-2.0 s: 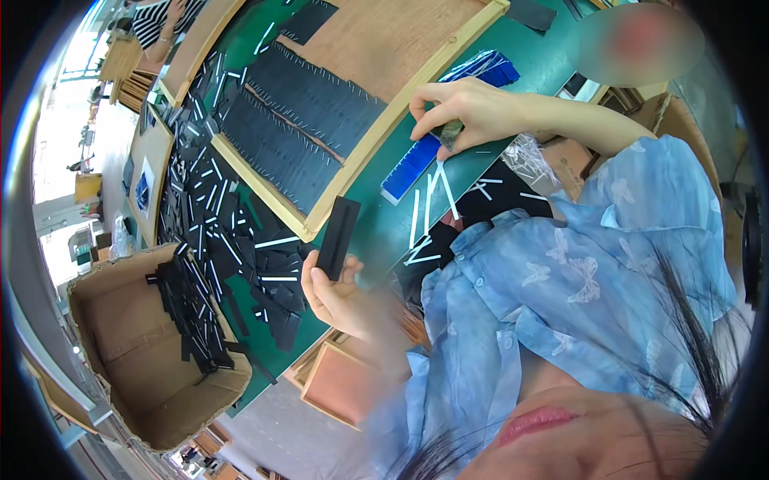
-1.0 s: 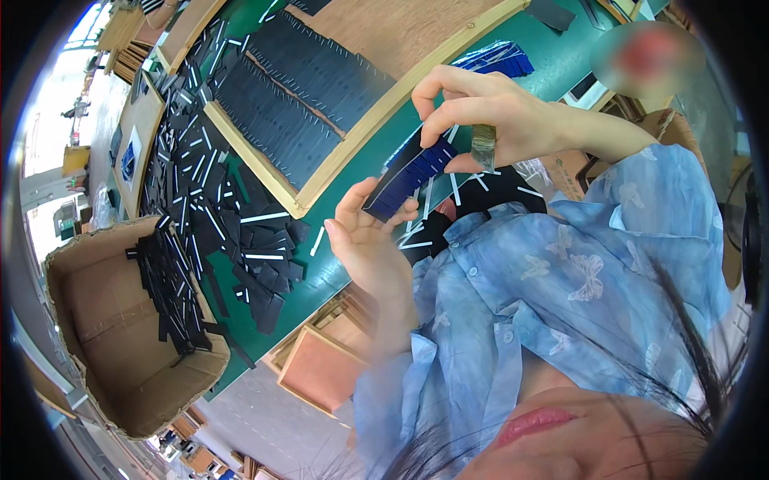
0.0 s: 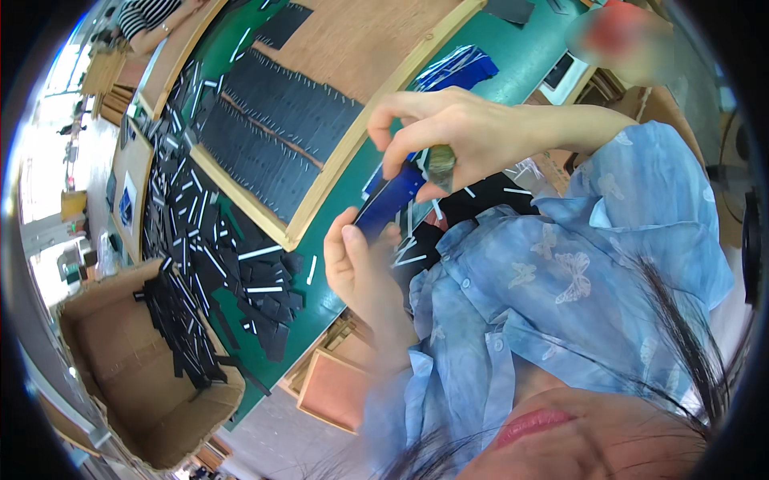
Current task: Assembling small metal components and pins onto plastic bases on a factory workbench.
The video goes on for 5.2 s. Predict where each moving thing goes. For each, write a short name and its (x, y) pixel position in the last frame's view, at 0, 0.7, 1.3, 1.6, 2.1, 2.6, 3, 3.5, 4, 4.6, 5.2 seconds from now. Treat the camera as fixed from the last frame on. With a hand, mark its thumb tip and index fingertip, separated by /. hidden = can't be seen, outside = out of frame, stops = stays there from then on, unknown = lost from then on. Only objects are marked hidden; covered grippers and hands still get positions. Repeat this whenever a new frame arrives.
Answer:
small metal blade tool: (441, 166) (440, 169) (427, 113) (420, 112) (322, 18) (311, 9) (323, 18) (350, 42) (364, 78) (360, 190) (396, 160)
black rectangular plastic base: (381, 200) (389, 196) (396, 174) (382, 180) (300, 34) (294, 28) hidden hidden hidden (287, 20) (287, 20)
blue cell strip with metal pins: (389, 204) (388, 204) (395, 185) (384, 190) hidden hidden hidden hidden hidden hidden hidden
black rectangular plastic base: hidden hidden hidden hidden hidden hidden hidden (278, 289) (276, 288) (321, 240) (357, 228)
left hand: (344, 228)/(354, 210) (335, 226)/(349, 209) (351, 211)/(358, 194) (335, 216)/(339, 215) (344, 241)/(310, 222) (349, 249)/(323, 226) (352, 235)/(329, 218) (307, 280)/(264, 283) (302, 281)/(272, 298) (308, 264)/(304, 243) (341, 230)/(358, 212)
right hand: (429, 191)/(405, 172) (429, 192)/(410, 171) (400, 154)/(418, 128) (392, 155)/(394, 149) (319, 33)/(307, 21) (311, 25)/(298, 17) (307, 28)/(293, 17) (338, 74)/(318, 66) (349, 107)/(328, 100) (359, 220)/(351, 195) (371, 207)/(374, 192)

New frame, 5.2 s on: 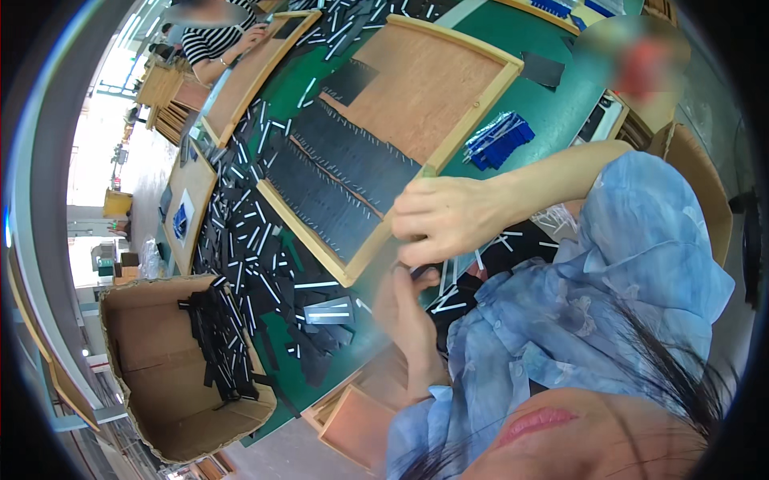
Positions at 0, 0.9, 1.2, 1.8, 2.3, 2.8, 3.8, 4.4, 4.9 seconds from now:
small metal blade tool: (445, 216) (480, 189) (482, 199) (493, 217) (494, 213) (490, 211) (483, 220) (481, 222) (482, 228)
black rectangular plastic base: (408, 271) (383, 272) (379, 279) (426, 241) (428, 241) (437, 243) (430, 253) (427, 255) (427, 259)
blue cell strip with metal pins: hidden (445, 220) (443, 223) (436, 251) (438, 250) (442, 246) (433, 257) (429, 259) (430, 263)
left hand: (394, 272)/(410, 258) (357, 298)/(359, 283) (350, 309)/(360, 289) (364, 288)/(401, 253) (363, 290)/(400, 253) (408, 262)/(413, 248) (392, 270)/(403, 255) (387, 272)/(400, 257) (388, 277)/(399, 261)
right hand: (422, 254)/(425, 241) (477, 207)/(453, 193) (473, 205)/(453, 197) (472, 229)/(451, 218) (474, 229)/(451, 217) (474, 231)/(453, 217) (467, 249)/(448, 232) (464, 253)/(443, 236) (463, 259)/(442, 242)

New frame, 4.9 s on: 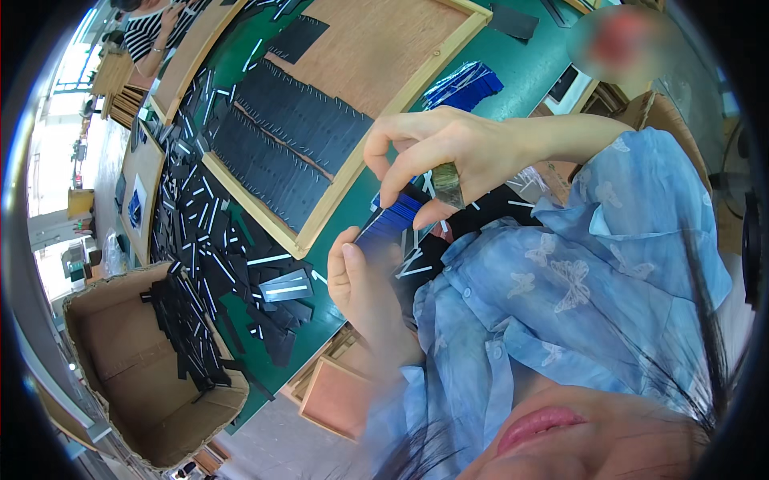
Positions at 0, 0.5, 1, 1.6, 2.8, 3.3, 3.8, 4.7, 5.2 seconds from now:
small metal blade tool: (447, 185) (427, 160) (421, 142) hidden (344, 75) (357, 192) (393, 176) (438, 158) (437, 154)
black rectangular plastic base: (384, 223) (389, 224) (393, 212) (314, 40) hidden hidden hidden hidden hidden
blue cell strip with metal pins: (388, 227) (390, 229) (394, 212) hidden hidden hidden hidden hidden hidden
black rectangular plastic base: hidden hidden hidden hidden (285, 296) (329, 235) (356, 220) (344, 235) (339, 236)
left hand: (342, 245)/(354, 227) (345, 254)/(355, 234) (354, 235)/(356, 220) (353, 234)/(321, 217) (319, 279)/(248, 311) (350, 261)/(315, 248) (342, 243)/(339, 221) (317, 269)/(311, 250) (312, 274)/(316, 250)
right hand: (425, 221)/(400, 203) (419, 221)/(380, 177) (403, 186)/(412, 174) (341, 55)/(324, 38) (331, 94)/(312, 98) (344, 234)/(334, 220) (366, 227)/(347, 192) (440, 173)/(415, 156) (438, 167)/(411, 153)

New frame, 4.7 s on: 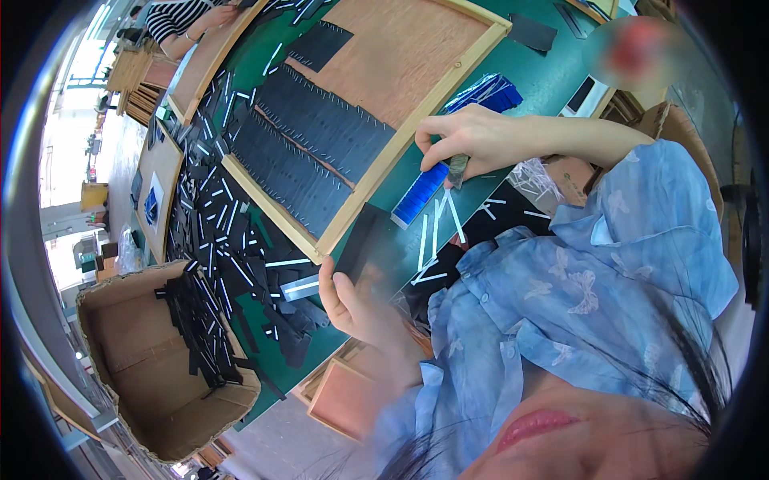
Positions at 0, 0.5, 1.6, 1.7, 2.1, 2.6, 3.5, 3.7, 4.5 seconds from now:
small metal blade tool: (457, 169) (455, 166) (474, 185) (474, 184) (465, 186) (461, 186) (438, 158) (406, 113) (342, 38)
black rectangular plastic base: (363, 244) (358, 244) (403, 207) (405, 207) (412, 213) (409, 219) (404, 193) (344, 71) (329, 57)
blue cell strip with metal pins: (421, 193) (419, 192) (414, 220) (413, 220) (416, 218) (412, 223) (405, 195) hidden hidden
left hand: (336, 276)/(330, 256) (331, 280)/(335, 257) (337, 270)/(376, 226) (350, 258)/(379, 225) (373, 238)/(381, 222) (368, 244)/(376, 228) (372, 211)/(383, 205) (368, 226)/(372, 197) (381, 249)/(351, 238)
right hand: (458, 184)/(434, 167) (456, 178)/(430, 165) (455, 196)/(427, 183) (455, 200)/(426, 187) (452, 209)/(431, 191) (452, 213)/(428, 187) (419, 213)/(386, 184) (365, 90)/(349, 74) (348, 48)/(331, 45)

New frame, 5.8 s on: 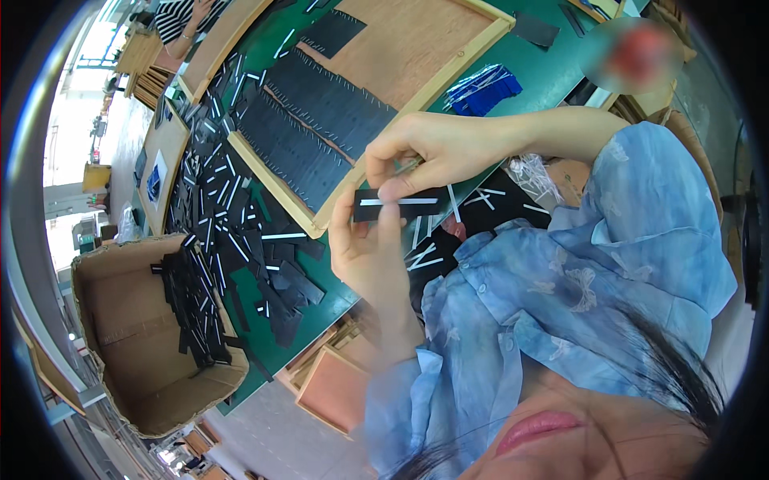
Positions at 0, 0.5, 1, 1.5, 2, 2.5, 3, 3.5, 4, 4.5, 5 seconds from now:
small metal blade tool: (406, 164) (428, 166) (419, 128) (458, 162) (456, 147) (481, 181) (480, 163) (482, 166) (484, 163) (476, 170) (470, 177)
black rectangular plastic base: (398, 205) (369, 230) (382, 232) (365, 231) (365, 227) (356, 226) (408, 192) (411, 194) (412, 197) (411, 208) (410, 205)
blue cell strip with metal pins: (419, 171) (419, 171) (419, 171) (419, 171) (419, 171) (421, 173) (417, 201) (420, 204) (423, 204) (417, 210) (414, 208)
left hand: (386, 203)/(347, 187) (357, 248)/(346, 239) (357, 234)/(368, 217) (329, 253)/(333, 237) (331, 247)/(334, 231) (310, 269)/(331, 235) (331, 246)/(379, 203) (337, 247)/(384, 205) (354, 236)/(387, 207) (371, 227)/(383, 211) (365, 225)/(379, 209)
right hand: (390, 201)/(375, 184) (419, 204)/(404, 179) (418, 231)/(417, 211) (455, 172)/(439, 162) (456, 162)/(435, 143) (459, 161)/(443, 161) (461, 179)/(434, 161) (463, 182)/(433, 165) (469, 182)/(443, 164) (460, 196)/(440, 176) (457, 200)/(437, 178)

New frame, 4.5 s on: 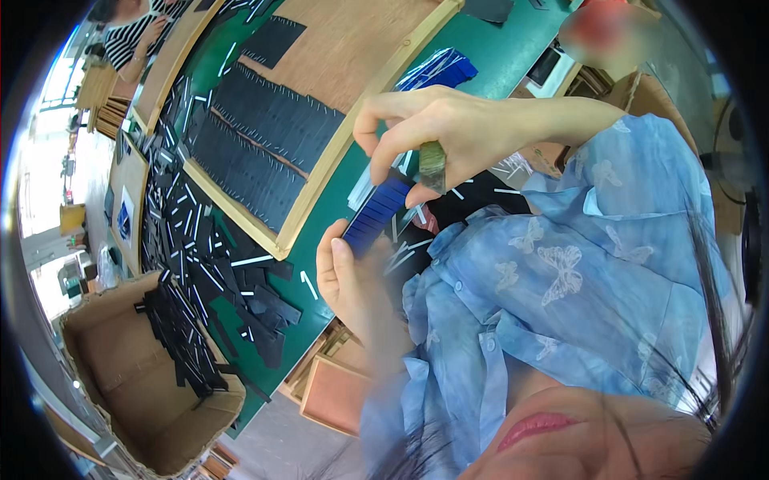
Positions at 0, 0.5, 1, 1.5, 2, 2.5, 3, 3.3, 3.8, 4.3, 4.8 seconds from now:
small metal blade tool: (433, 167) (427, 176) (427, 181) (367, 157) (413, 101) hidden hidden hidden hidden hidden hidden
black rectangular plastic base: (371, 214) (369, 211) (366, 217) (369, 227) (366, 191) (290, 51) (283, 53) (281, 49) hidden hidden hidden
blue cell strip with metal pins: (376, 216) (372, 214) (370, 220) (372, 231) (365, 193) hidden hidden hidden hidden hidden hidden
left hand: (331, 241)/(342, 220) (325, 239)/(337, 219) (322, 242)/(337, 222) (344, 247)/(346, 225) (326, 220)/(332, 211) (320, 250)/(287, 233) (325, 255)/(301, 235) (320, 264)/(296, 247) (322, 254)/(299, 235) (332, 234)/(304, 224) (341, 227)/(312, 225)
right hand: (419, 198)/(393, 180) (416, 203)/(390, 182) (412, 212)/(388, 189) (369, 212)/(359, 162) (387, 164)/(366, 155) (308, 46)/(291, 37) (302, 43)/(288, 39) (286, 42)/(280, 31) outside outside outside

